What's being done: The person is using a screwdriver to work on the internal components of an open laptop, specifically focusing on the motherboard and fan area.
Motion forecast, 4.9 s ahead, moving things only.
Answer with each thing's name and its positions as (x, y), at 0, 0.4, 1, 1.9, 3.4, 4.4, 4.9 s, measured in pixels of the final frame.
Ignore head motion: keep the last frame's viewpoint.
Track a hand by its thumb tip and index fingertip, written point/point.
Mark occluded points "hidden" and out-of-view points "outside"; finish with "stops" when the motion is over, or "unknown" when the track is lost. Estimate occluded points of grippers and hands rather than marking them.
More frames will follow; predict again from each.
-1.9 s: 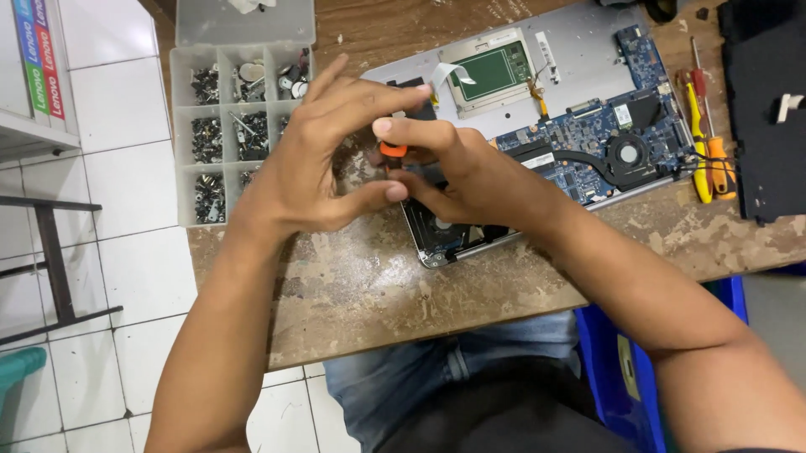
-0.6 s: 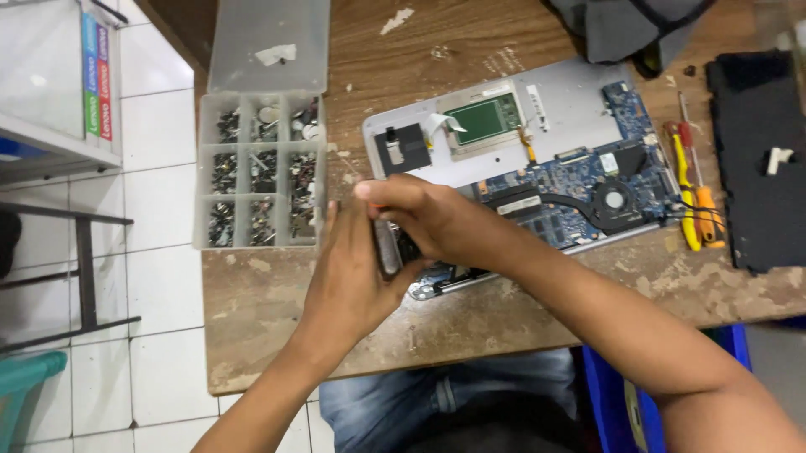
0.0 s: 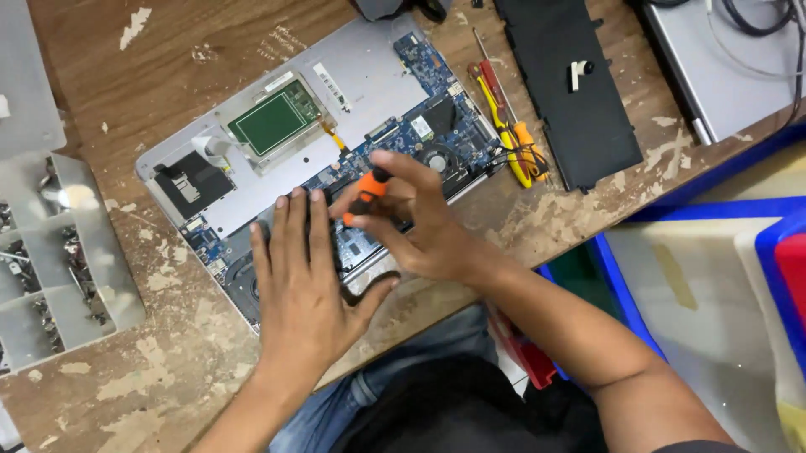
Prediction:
orange and black precision screwdriver: (366, 195) (467, 141) (544, 92) (499, 80) (416, 10) (420, 4) (392, 37)
opened silver laptop with exposed motherboard: (321, 170) (308, 153) stops
left hand: (397, 279)/(315, 197) (361, 251)/(304, 175) (352, 251)/(304, 172) (375, 243)/(314, 171) (447, 220)/(416, 137) (439, 212)/(411, 133) (394, 151)/(330, 89)
right hand: (357, 227)/(375, 159) (448, 169)/(499, 103) (512, 122)/(585, 50) (470, 117)/(533, 29) (396, 60)/outside (408, 49)/outside (381, 76)/outside

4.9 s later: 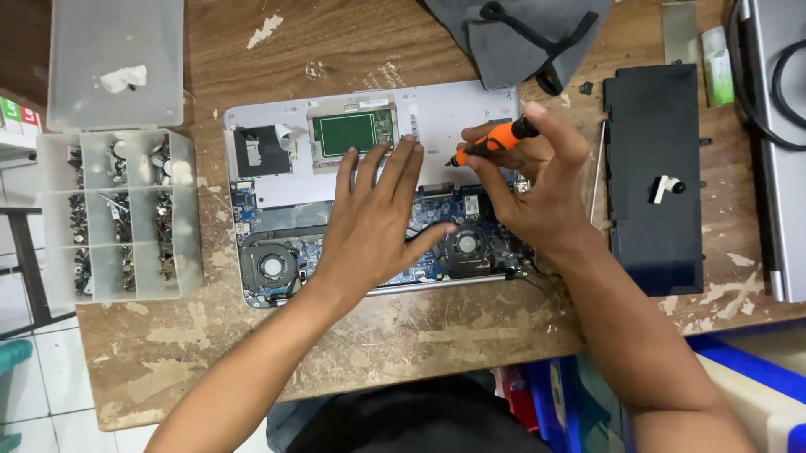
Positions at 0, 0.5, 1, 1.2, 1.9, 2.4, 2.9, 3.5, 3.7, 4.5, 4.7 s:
orange and black precision screwdriver: (492, 142) (498, 132) (500, 130) (502, 129) (504, 127) (508, 124) (508, 123) (501, 124) (499, 124) (506, 138) (502, 148)
left hand: (458, 225)/(418, 150) (460, 219)/(423, 147) (450, 204)/(412, 147) (450, 206)/(420, 136) (453, 207)/(432, 140) (456, 208)/(436, 138) (454, 206)/(428, 134) (453, 205)/(429, 141) (453, 204)/(429, 153) (445, 192)/(438, 172) (451, 198)/(441, 170)
right hand: (470, 161)/(523, 116) (476, 151)/(528, 92) (476, 150)/(531, 89) (478, 148)/(535, 88) (479, 149)/(539, 85) (481, 144)/(543, 81) (481, 144)/(542, 82) (479, 145)/(526, 93) (477, 142)/(524, 98) (487, 151)/(547, 97) (478, 162)/(534, 110)

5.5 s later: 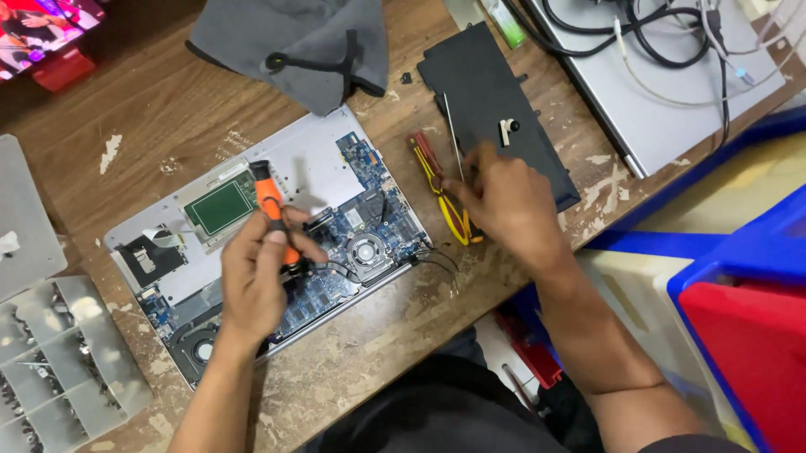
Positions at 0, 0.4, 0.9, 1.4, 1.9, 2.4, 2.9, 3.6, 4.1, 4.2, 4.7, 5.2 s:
orange and black precision screwdriver: (273, 214) (221, 230) (281, 202) (289, 203) (288, 206) (286, 205) (287, 204) (289, 212) (283, 217) (287, 219) (295, 214) (285, 211)
long thin screwdriver with orange handle: (461, 170) (425, 165) (388, 176) (370, 170) (378, 161) (367, 174) (366, 175) (377, 136) (406, 172) (408, 171) (406, 185) (406, 185)
left hand: (280, 230)/(309, 217) (236, 245)/(254, 253) (302, 239)/(279, 240) (305, 242)/(283, 236) (305, 243)/(281, 237) (308, 239)/(280, 238) (295, 228)/(279, 237) (311, 234)/(281, 238) (312, 231)/(279, 244) (308, 232)/(278, 248) (304, 231)/(284, 243) (300, 228)/(280, 240)
right hand: (455, 185)/(472, 167) (439, 174)/(429, 170) (391, 169)/(407, 163) (376, 168)/(387, 156) (380, 159)/(394, 149) (370, 169)/(389, 162) (369, 172)/(389, 163) (387, 137)/(398, 138) (414, 179)/(411, 173) (416, 188)/(420, 180) (350, 195)/(347, 187) (320, 219)/(319, 214)

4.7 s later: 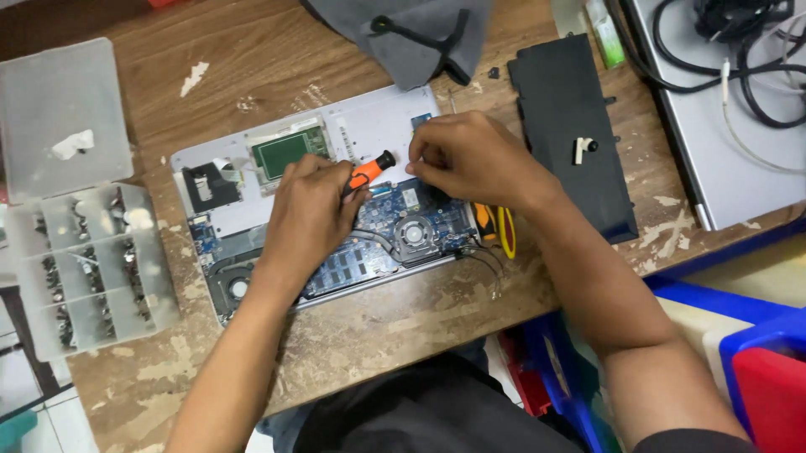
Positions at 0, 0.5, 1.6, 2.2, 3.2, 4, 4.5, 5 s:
orange and black precision screwdriver: (359, 179) (350, 174) (335, 172) (334, 174) (331, 174) (293, 157) (289, 165) (289, 165)
yellow-handled small brush: (502, 216) (502, 216) (502, 216) (498, 198) (483, 171) (421, 177) stops
left hand: (362, 198)/(343, 205) (358, 194)/(339, 201) (356, 192)/(334, 202) (363, 189)/(337, 204) (362, 186)/(334, 203) (295, 182)/(285, 172) (361, 246)/(326, 261) unknown
right hand: (418, 174)/(419, 165) (381, 190)/(381, 185) (384, 183)/(378, 188) (485, 175)/(498, 171) (478, 179)/(475, 154) (423, 184)/(415, 181) (416, 185)/(412, 183) (411, 188)/(414, 190)

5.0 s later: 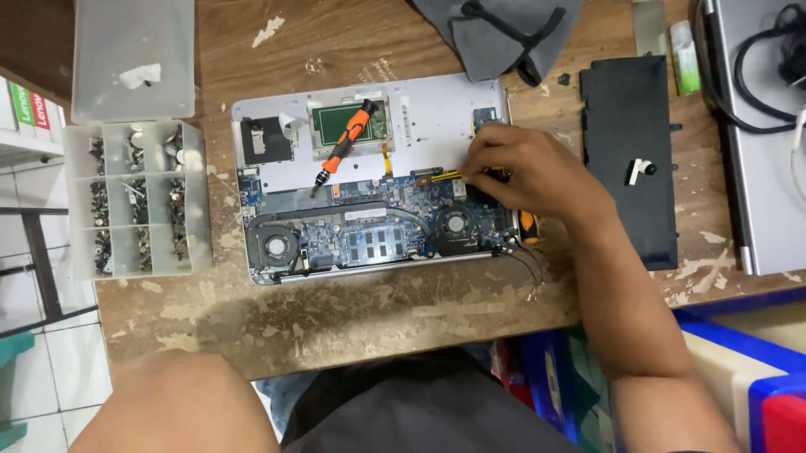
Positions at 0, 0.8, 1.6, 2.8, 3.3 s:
right hand: (463, 181)/(467, 183) (466, 183)/(469, 184) (486, 176)/(482, 174) (462, 183)/(465, 183) (466, 182)/(474, 184)

